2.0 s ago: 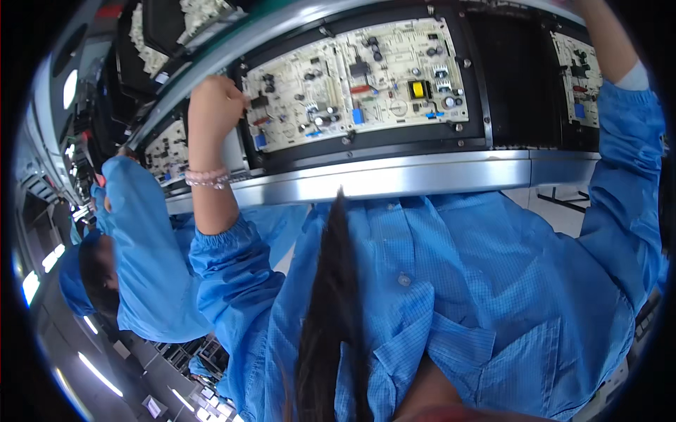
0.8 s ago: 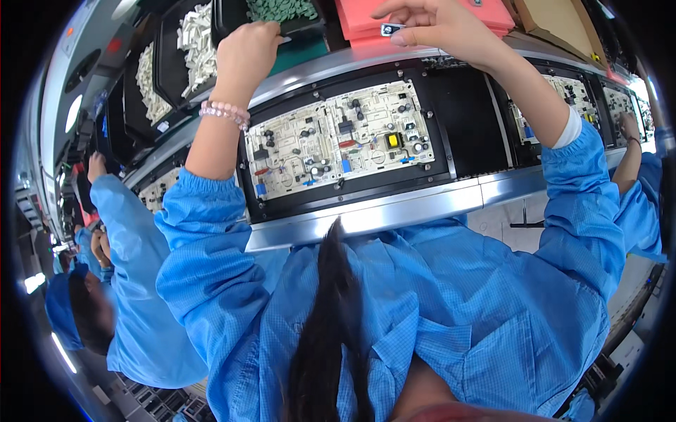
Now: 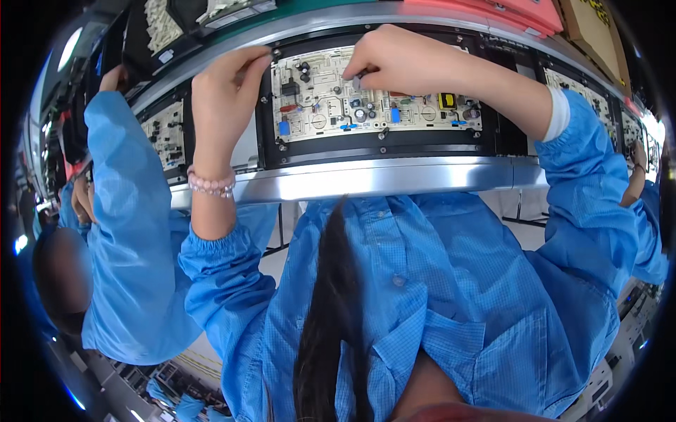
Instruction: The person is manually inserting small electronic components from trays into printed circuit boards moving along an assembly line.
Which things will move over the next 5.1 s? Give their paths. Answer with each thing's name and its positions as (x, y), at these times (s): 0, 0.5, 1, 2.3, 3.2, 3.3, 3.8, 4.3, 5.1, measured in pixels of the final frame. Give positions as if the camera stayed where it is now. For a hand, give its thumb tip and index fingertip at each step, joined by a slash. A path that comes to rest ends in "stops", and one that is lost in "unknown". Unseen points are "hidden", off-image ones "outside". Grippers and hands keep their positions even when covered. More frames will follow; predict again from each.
small black and silver inductor: (356, 83) hidden hidden (371, 89) stops
small green disc component: (271, 53) (268, 78) (272, 86) (297, 93) (298, 109) (301, 109) (298, 111) hidden hidden
left hand: (266, 60)/(264, 51) (260, 84)/(261, 75) (264, 91)/(264, 81) (286, 98)/(287, 90) (287, 115)/(291, 110) (287, 116)/(291, 110) (287, 120)/(290, 114) (262, 78)/(257, 75) (215, 6)/(208, 9)
right hand: (366, 80)/(347, 72) (347, 72)/(349, 74) (327, 87)/(321, 84) (364, 87)/(359, 89) outside unknown

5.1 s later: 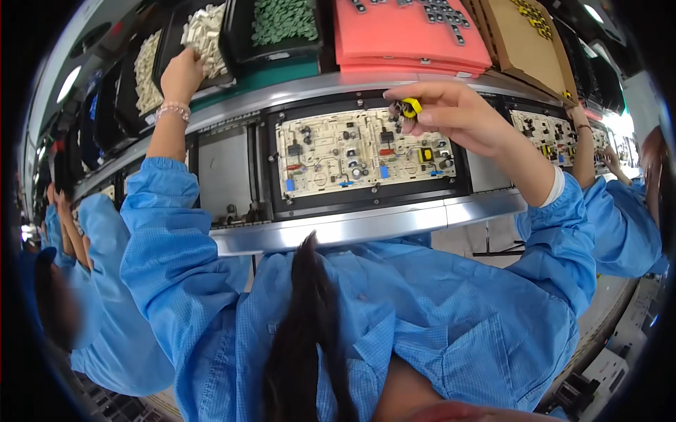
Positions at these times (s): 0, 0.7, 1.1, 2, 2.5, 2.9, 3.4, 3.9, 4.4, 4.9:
yellow and black transformer: (409, 108) (351, 144) (347, 150) (346, 159) (348, 159) (350, 159) (346, 165) (360, 163) stops
white plastic connector: hidden (222, 167) (241, 183) (229, 184) (226, 185) (220, 191) (209, 197) (161, 181) hidden hidden
left hand: (203, 59)/(196, 61) (225, 174)/(222, 164) (242, 192)/(237, 181) (230, 193)/(226, 181) (226, 193)/(223, 174) (224, 196)/(218, 185) (206, 202)/(204, 195) (161, 189)/(155, 180) (145, 178)/(143, 177) (152, 177)/(148, 178)
right hand: (420, 121)/(392, 95) (355, 157)/(336, 135) (342, 163)/(338, 143) (359, 163)/(341, 153) (359, 163)/(346, 152) (361, 163)/(349, 151) (355, 165)/(344, 152) (448, 24)/(452, 12) (433, 36)/(432, 26) (428, 39)/(422, 24)

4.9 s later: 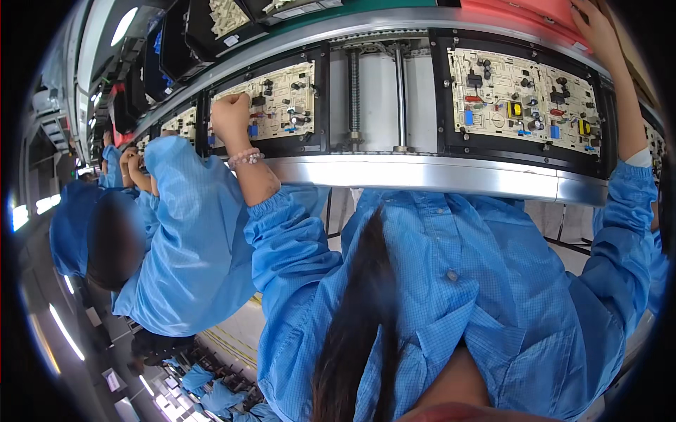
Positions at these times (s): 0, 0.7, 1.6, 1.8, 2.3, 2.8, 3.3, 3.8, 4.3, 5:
small black and silver inductor: hidden outside (359, 52) (325, 73) hidden hidden hidden hidden hidden hidden
small green disc component: hidden hidden hidden hidden hidden hidden hidden hidden (236, 90) (244, 151)
left hand: (244, 96)/(239, 98) (234, 89)/(230, 87) (247, 91)/(243, 93) (257, 12)/(254, 8) outside outside outside outside (233, 94)/(226, 84) (242, 154)/(239, 147)
right hand: (570, 8)/outside outside (360, 69)/(350, 51) (325, 89)/(319, 79) (295, 91)/(280, 89) (275, 90)/(258, 92) (282, 94)/(269, 95) (284, 100)/(279, 98) (287, 92)/(281, 90) (302, 87)/(301, 87)

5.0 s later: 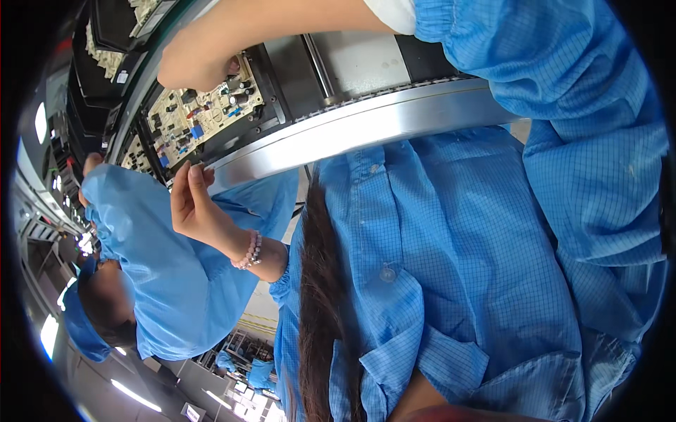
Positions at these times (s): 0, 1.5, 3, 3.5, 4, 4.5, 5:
small green disc component: (193, 165) hidden hidden hidden (204, 127) (210, 122) (207, 128)
left hand: (191, 169)/(186, 163) (209, 144)/(201, 137) (192, 158)/(187, 149) (196, 140)/(192, 132) (207, 134)/(204, 127) stops
right hand: (218, 72)/(219, 71) (254, 58)/(251, 52) unknown

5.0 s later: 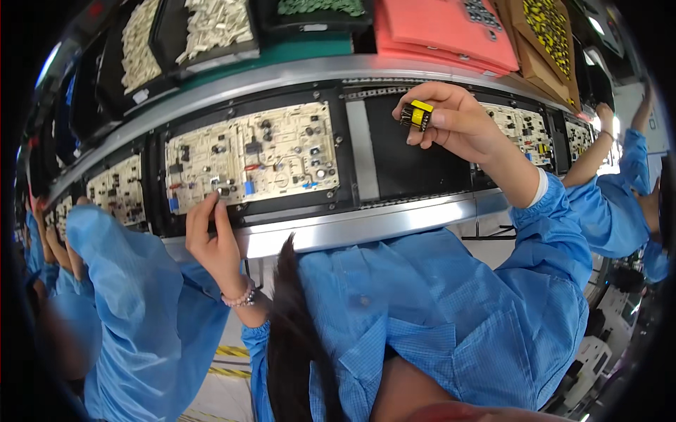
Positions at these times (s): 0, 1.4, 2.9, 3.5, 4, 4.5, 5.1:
small green disc component: (219, 195) (216, 195) (249, 185) (258, 160) stops
yellow and black transformer: (417, 115) (304, 155) stops
left hand: (218, 204)/(215, 194) (212, 203)/(209, 192) (241, 191)/(238, 184) (245, 167)/(248, 161) stops
right hand: (434, 112)/(401, 97) (307, 165)/(306, 146) (312, 167)/(289, 134) (456, 121)/(457, 80) (467, 111)/(470, 73) (465, 111)/(466, 76) (451, 115)/(446, 79)

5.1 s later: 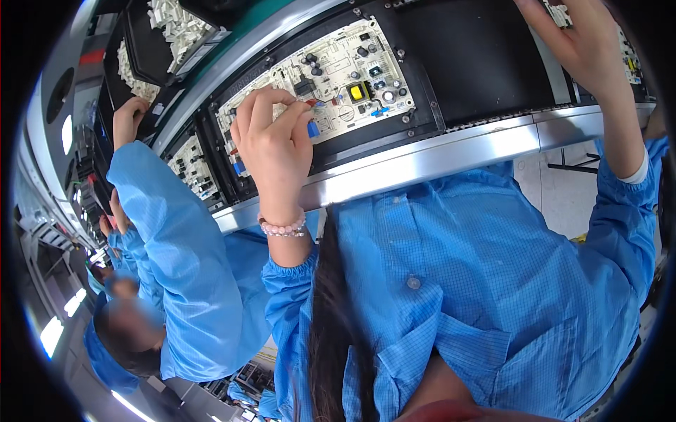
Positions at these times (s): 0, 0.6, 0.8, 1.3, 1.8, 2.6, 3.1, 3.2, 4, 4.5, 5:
white plastic connector: hidden hidden hidden hidden hidden hidden (157, 62) (160, 72) (197, 155) (209, 145) (205, 120)
small black and silver inductor: hidden hidden hidden hidden hidden hidden hidden outside (290, 17) (298, 53) (273, 97)
left hand: (302, 115)/(304, 112) (308, 118)/(313, 113) (316, 114)/(319, 112) (310, 112)/(310, 109) (310, 112)/(312, 110) (191, 46)/(187, 44) (161, 67)/(157, 56) (158, 79)/(158, 69) (212, 158)/(204, 168) (206, 147)/(206, 138) (203, 126)/(203, 109)
right hand: (527, 6)/outside (519, 6)/outside outside outside outside outside outside outside (298, 27)/(281, 8) (304, 64)/(292, 47) (285, 99)/(274, 98)

